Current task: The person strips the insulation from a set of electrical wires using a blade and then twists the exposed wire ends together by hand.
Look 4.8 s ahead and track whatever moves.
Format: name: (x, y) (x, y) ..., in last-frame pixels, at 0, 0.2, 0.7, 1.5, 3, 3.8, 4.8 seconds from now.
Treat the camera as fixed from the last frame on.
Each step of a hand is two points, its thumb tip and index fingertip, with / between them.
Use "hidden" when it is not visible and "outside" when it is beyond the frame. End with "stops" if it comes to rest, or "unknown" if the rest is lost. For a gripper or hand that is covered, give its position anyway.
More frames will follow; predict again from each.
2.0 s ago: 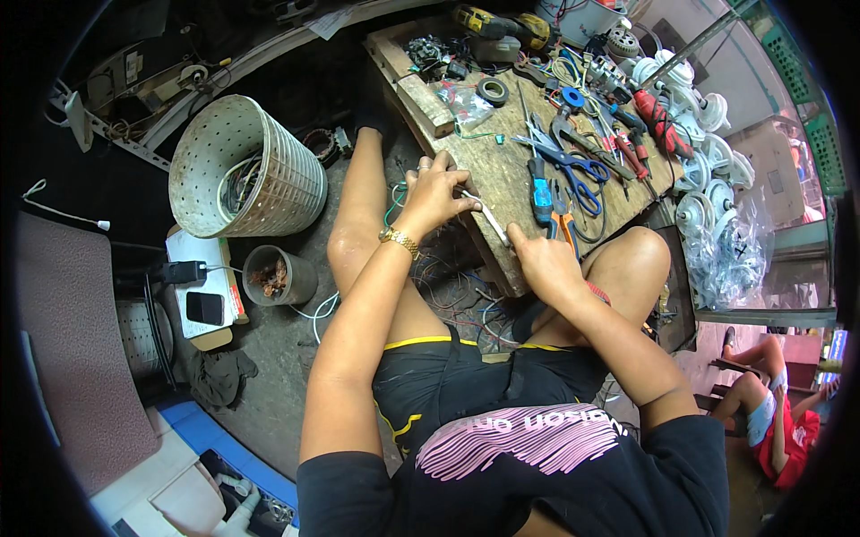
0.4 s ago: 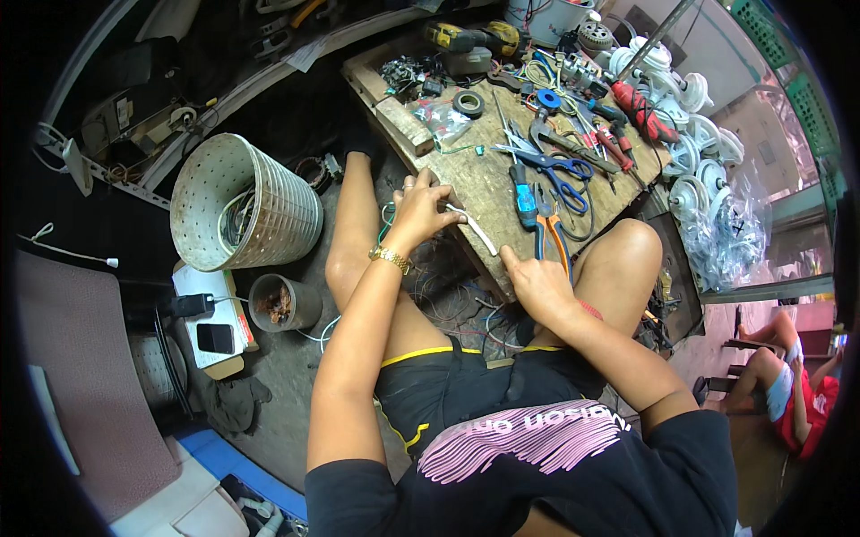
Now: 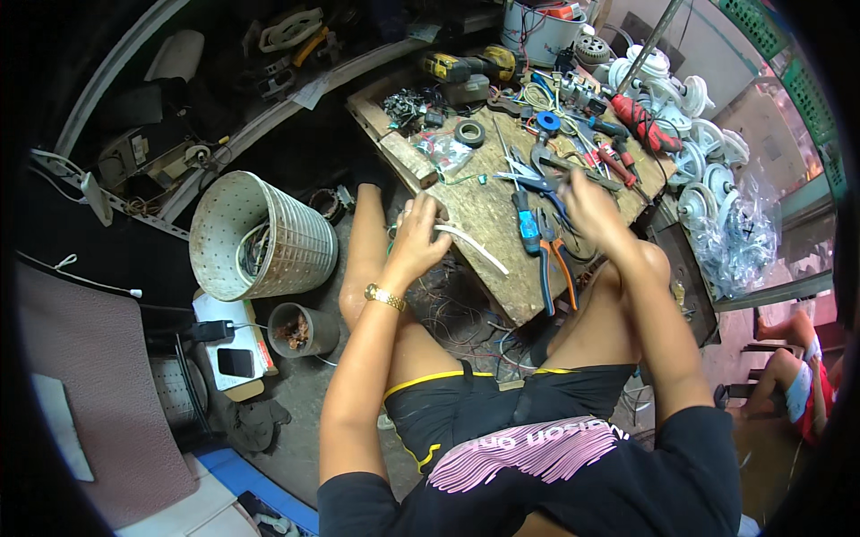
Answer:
red-handled utility knife: (580, 204) (592, 155) (592, 164) (592, 164) (568, 168) (562, 104) (647, 98)
green insulated wire: (392, 236) (396, 221) (445, 210) (488, 209) (467, 69) (509, 70) (562, 71)
white cable sheath: (476, 246) (491, 240) (461, 225) (502, 278) (622, 165) stops
left hand: (448, 233)/(441, 215) (468, 230)/(462, 202) (444, 213)/(442, 196) (492, 230)/(484, 229) (466, 84)/(466, 81) (495, 74)/(491, 74) (510, 76)/(512, 73)
right hand: (563, 193)/(570, 183) (566, 137)/(574, 128) (481, 221)/(474, 235) (484, 191)/(477, 211) (572, 178)/(579, 163) (551, 76)/(547, 77) (652, 72)/(648, 64)

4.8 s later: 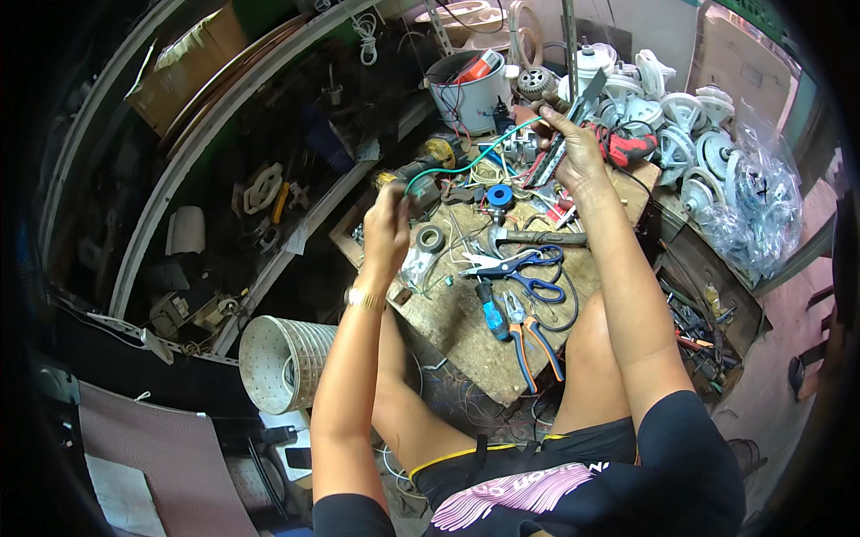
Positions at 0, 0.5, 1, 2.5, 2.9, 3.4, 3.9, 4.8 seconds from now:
red-handled utility knife: (566, 132) (507, 144) (429, 242) (430, 307) (434, 305) (408, 323) (406, 361) (406, 362)
green insulated wire: (450, 169) (460, 293) (437, 307) (399, 333) (418, 335) (388, 344) (394, 345) (399, 345)
left hand: (407, 200)/(410, 195) (441, 389)/(443, 385) (438, 350)/(453, 336) (398, 359)/(409, 358) (419, 364)/(417, 366) (390, 363)/(399, 364) (392, 366)/(407, 366) (398, 369)/(407, 368)
right hand: (545, 108)/(542, 99) (473, 147)/(480, 138) (413, 230)/(402, 235) (397, 272)/(406, 271) (405, 260)/(414, 261) (398, 318)/(405, 321) (399, 361)/(408, 344) (402, 366)/(413, 352)

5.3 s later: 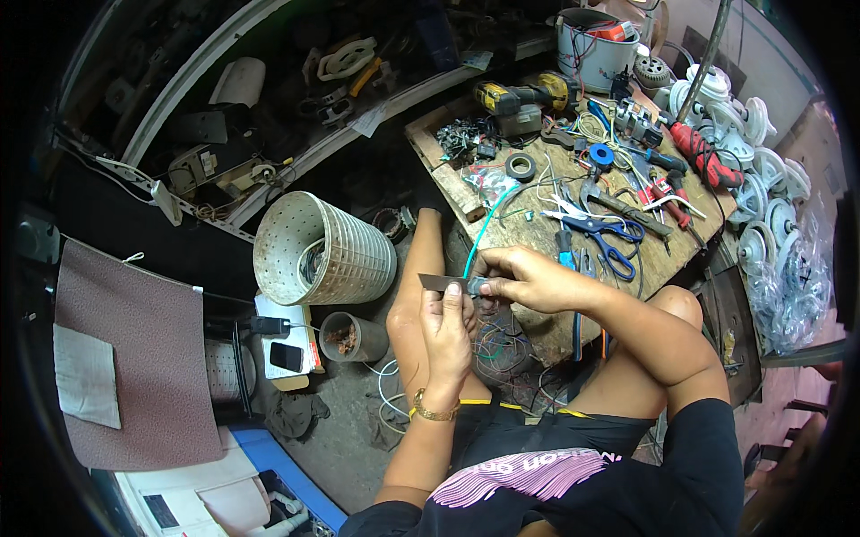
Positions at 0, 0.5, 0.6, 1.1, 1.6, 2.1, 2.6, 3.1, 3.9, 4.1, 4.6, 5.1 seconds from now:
red-handled utility knife: (484, 287) (481, 282) (482, 272) (482, 291) (482, 290) (493, 251) (482, 295) (487, 265) (482, 293) (482, 291) (484, 278) (489, 265)
green insulated wire: (468, 267) (465, 263) (465, 270) (470, 274) (470, 274) (468, 284) (471, 284) (473, 288) (472, 288) (472, 288) stops
left hand: (453, 282)/(459, 295) (453, 283)/(454, 284) (456, 288)/(458, 285) (461, 291)/(478, 295) (463, 297)/(471, 295) (463, 309)/(468, 303) (463, 298)/(479, 303) (465, 312)/(472, 307) (467, 307)/(477, 302) (465, 307)/(477, 303) (468, 315)/(473, 312) (468, 326)/(472, 326)
right hand: (482, 290)/(480, 286) (478, 283)/(475, 274) (477, 281)/(473, 274) (475, 292)/(473, 280) (475, 291)/(473, 285) (487, 256)/(483, 254) (476, 296)/(473, 289) (481, 271)/(477, 270) (476, 295)/(473, 292) (476, 292)/(473, 291) (478, 275)/(475, 275) (484, 262)/(477, 261)

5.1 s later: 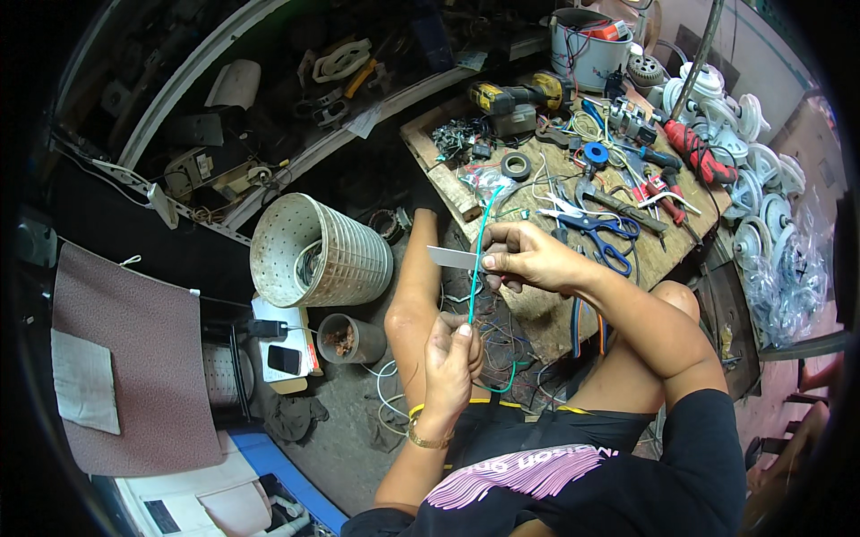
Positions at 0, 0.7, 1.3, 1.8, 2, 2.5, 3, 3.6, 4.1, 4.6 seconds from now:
red-handled utility knife: (486, 263) (497, 243) (511, 216) (516, 206) (563, 156) (492, 255) (494, 258) (492, 255) (503, 247) (492, 267)
green insulated wire: (473, 293) (478, 299) (485, 300) (487, 251) (467, 261) (481, 261) (481, 265) (480, 272) (474, 283) (481, 285)
left hand: (467, 324)/(471, 324) (470, 339)/(472, 340) (474, 347)/(476, 348) (482, 276)/(486, 284) (465, 278)/(473, 286) (476, 278)/(476, 268) (478, 282)/(473, 268) (479, 294)/(479, 292) (470, 305)/(475, 304) (482, 306)/(482, 302)
right hand: (481, 260)/(474, 259) (491, 241)/(486, 241) (505, 215)/(501, 213) (514, 195)/(509, 196) (553, 156)/(545, 150) (487, 259)/(486, 251) (488, 260)/(488, 255) (487, 254)/(484, 251) (503, 249)/(490, 232) (489, 267)/(485, 259)

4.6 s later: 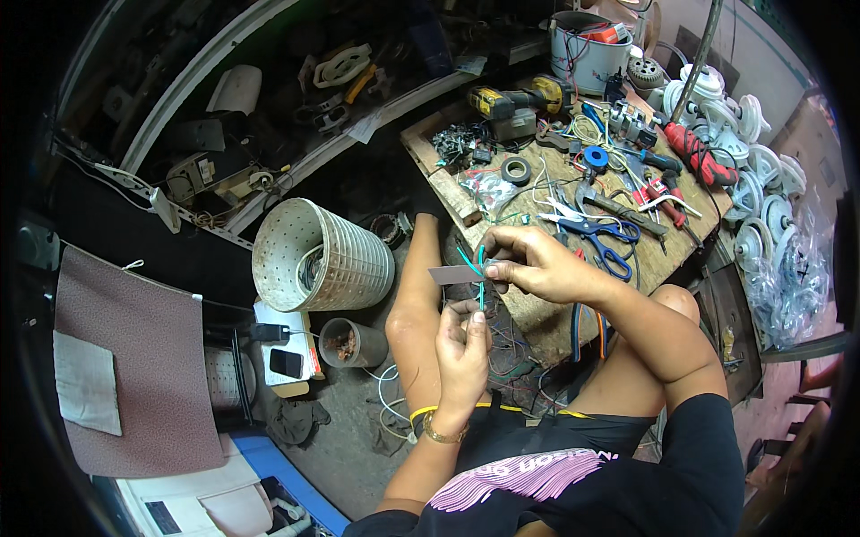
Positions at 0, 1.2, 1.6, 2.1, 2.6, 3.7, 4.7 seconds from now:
red-handled utility knife: (490, 273) (565, 199) (589, 232) stops
green insulated wire: (481, 290) (472, 292) (485, 288) (486, 286) (477, 281) (482, 279) (491, 264)
left hand: (482, 311)/(482, 307) (471, 316)/(475, 316) (482, 310)/(483, 311) (485, 300)/(482, 296) (466, 289)/(462, 289) (481, 277)/(480, 275) (487, 268)/(487, 263)
right hand: (488, 272)/(485, 264) (563, 198)/(564, 182) (502, 246)/(497, 243) (501, 269)/(501, 267) (499, 278)/(505, 267) (493, 276)/(489, 271) (502, 258)/(497, 257)

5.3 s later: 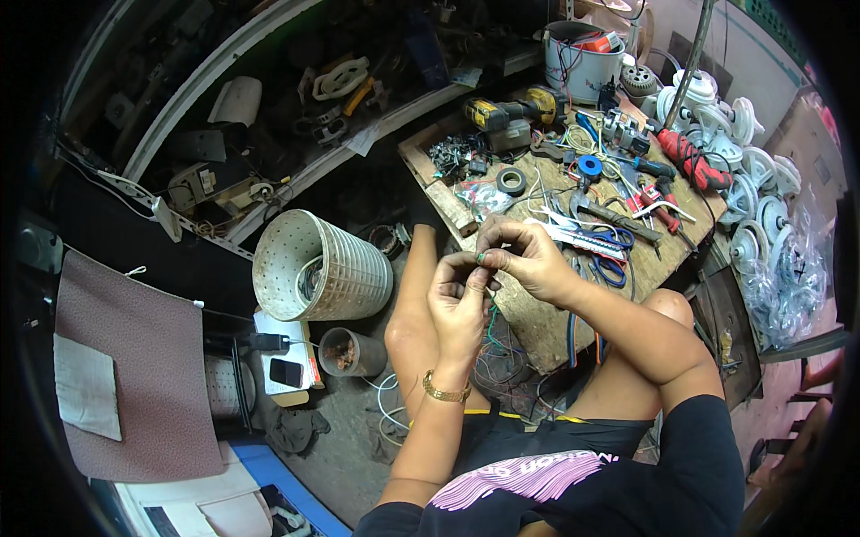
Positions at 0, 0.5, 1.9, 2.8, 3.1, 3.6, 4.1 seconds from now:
green insulated wire: (481, 262) (482, 268) (487, 267) (492, 250) (494, 243) (491, 249) (501, 252)
left hand: (485, 271)/(480, 262) (479, 269)/(475, 266) (466, 261)/(475, 269) (478, 267)/(456, 244) (482, 252)/(478, 247) (458, 258)/(467, 255) (389, 265)/(426, 277)
right hand: (484, 258)/(481, 254) (488, 262)/(488, 253) (487, 253)/(482, 255) (505, 236)/(494, 232) (505, 240)/(497, 236) (502, 247)/(489, 234) (531, 181)/(527, 192)

